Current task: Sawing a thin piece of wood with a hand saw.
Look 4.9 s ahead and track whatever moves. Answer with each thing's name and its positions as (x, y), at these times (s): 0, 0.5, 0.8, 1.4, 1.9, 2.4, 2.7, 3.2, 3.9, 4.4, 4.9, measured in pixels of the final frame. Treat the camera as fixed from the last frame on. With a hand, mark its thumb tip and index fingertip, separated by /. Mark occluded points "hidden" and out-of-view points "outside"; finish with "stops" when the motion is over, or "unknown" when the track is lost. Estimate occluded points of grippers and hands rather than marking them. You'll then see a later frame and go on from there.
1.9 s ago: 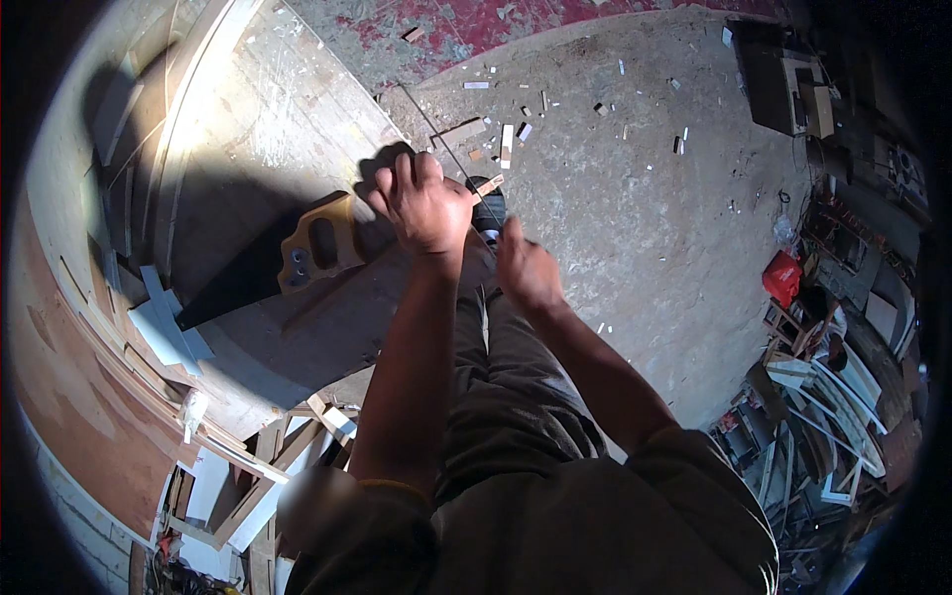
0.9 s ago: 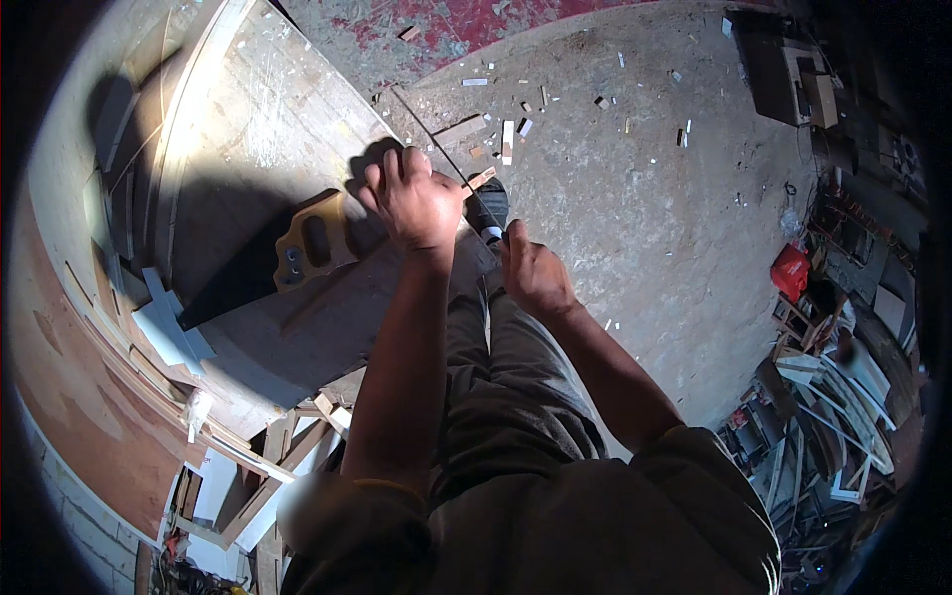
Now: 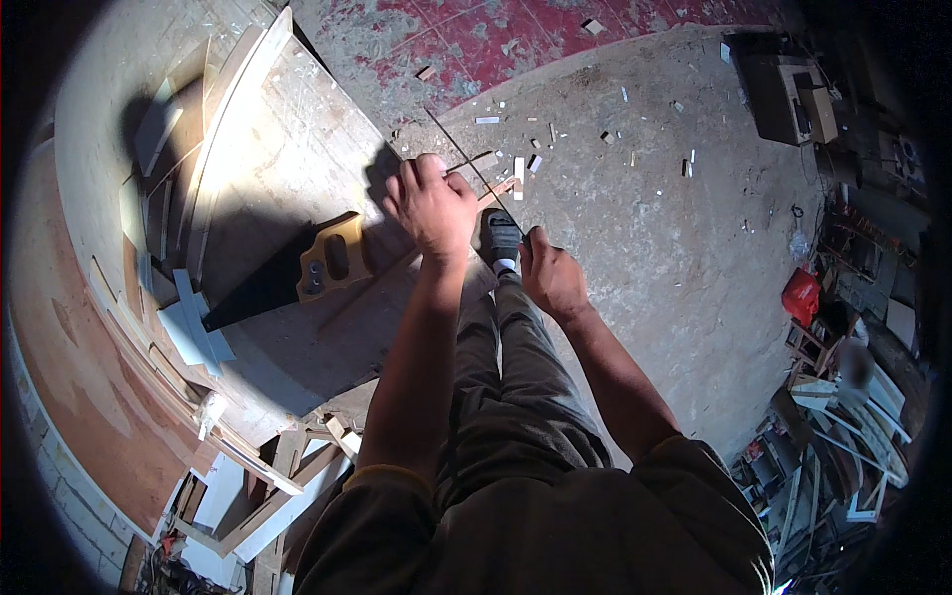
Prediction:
thin dark hacksaw blade: (472, 167) (469, 171) (463, 174) (455, 170) (456, 172) (461, 171) (474, 185) (459, 174) (460, 171) (455, 165) (471, 188)
left hand: (444, 176)/(440, 166) (436, 187)/(435, 177) (435, 194)/(431, 179) (441, 202)/(436, 188) (438, 205)/(437, 192) (432, 204)/(429, 187) (439, 206)/(429, 185) (445, 204)/(438, 191) (446, 211)/(447, 209) stops
right hand: (521, 248)/(533, 241) (516, 256)/(528, 247) (514, 262)/(525, 249) (504, 254)/(518, 239) (504, 251)/(516, 243) (506, 259)/(518, 250) (514, 259)/(525, 251) (515, 251)/(526, 239) (508, 251)/(519, 240) (503, 245)/(516, 226) (510, 260)/(522, 245)

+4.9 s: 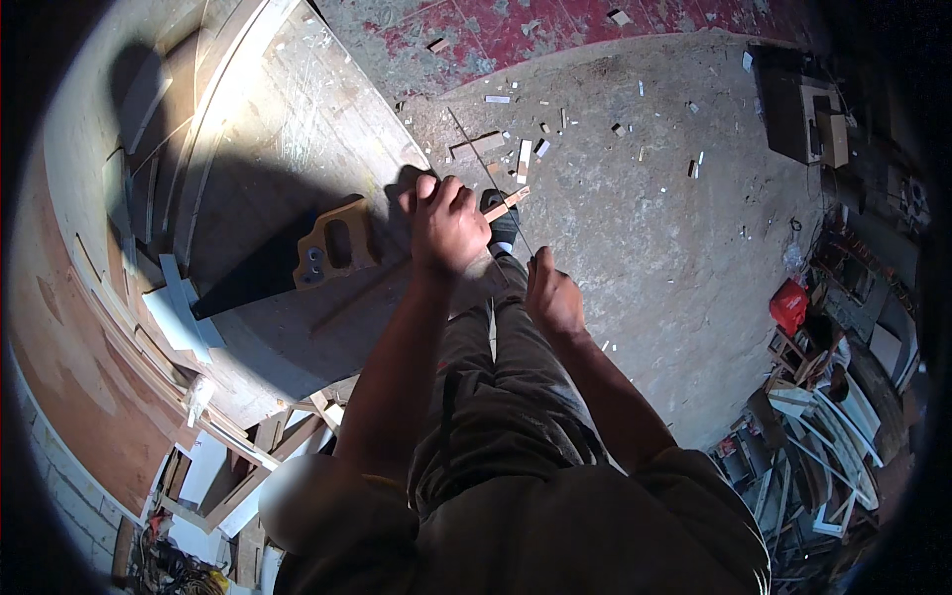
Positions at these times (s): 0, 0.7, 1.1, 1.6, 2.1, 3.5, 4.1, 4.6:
thin dark hacksaw blade: (489, 178) (497, 177) (484, 153) (494, 180) (494, 174) (483, 149) (499, 173) (542, 173)
right hand: (523, 259)/(536, 244) (516, 249)/(530, 239) (516, 244)/(529, 231) (523, 257)/(535, 237) (527, 259)/(541, 248) (518, 246)/(531, 233) (521, 253)/(533, 247) (556, 262)/(566, 262)

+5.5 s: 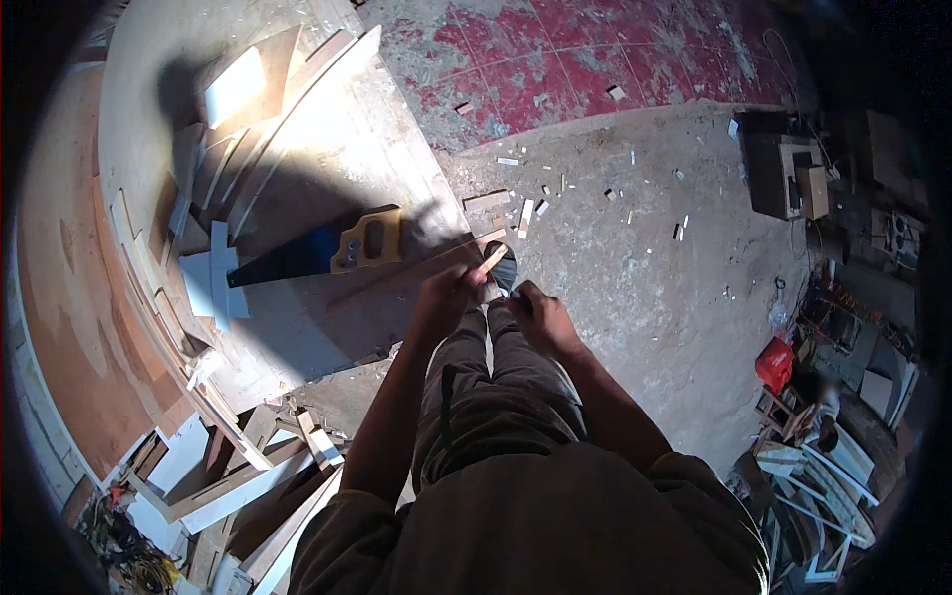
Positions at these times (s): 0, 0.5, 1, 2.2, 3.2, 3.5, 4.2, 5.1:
thin dark hacksaw blade: (503, 286) (520, 156) (453, 240) (366, 324) (321, 366) (312, 387) (334, 382) (281, 351)
long thin wood strip: (416, 268) (416, 268) (416, 268) (416, 268) (414, 250) (430, 236) (358, 308) (245, 278)
short small wood piece: (489, 262) (407, 307) (367, 342) (396, 344) hidden hidden hidden hidden
left hand: (478, 273)/(478, 280) (397, 321)/(411, 319) (362, 358)/(365, 349) (386, 331)/(402, 321) (333, 361)/(342, 354) (332, 379)/(341, 370) (343, 372)/(348, 362) (280, 340)/(290, 335)
right hand: (509, 303)/(517, 292) (519, 227)/(530, 237) (467, 281)/(466, 268) (452, 347)/(439, 329) (449, 277)/(431, 250) (469, 236)/(451, 211) (414, 290)/(402, 277) (258, 288)/(263, 281)

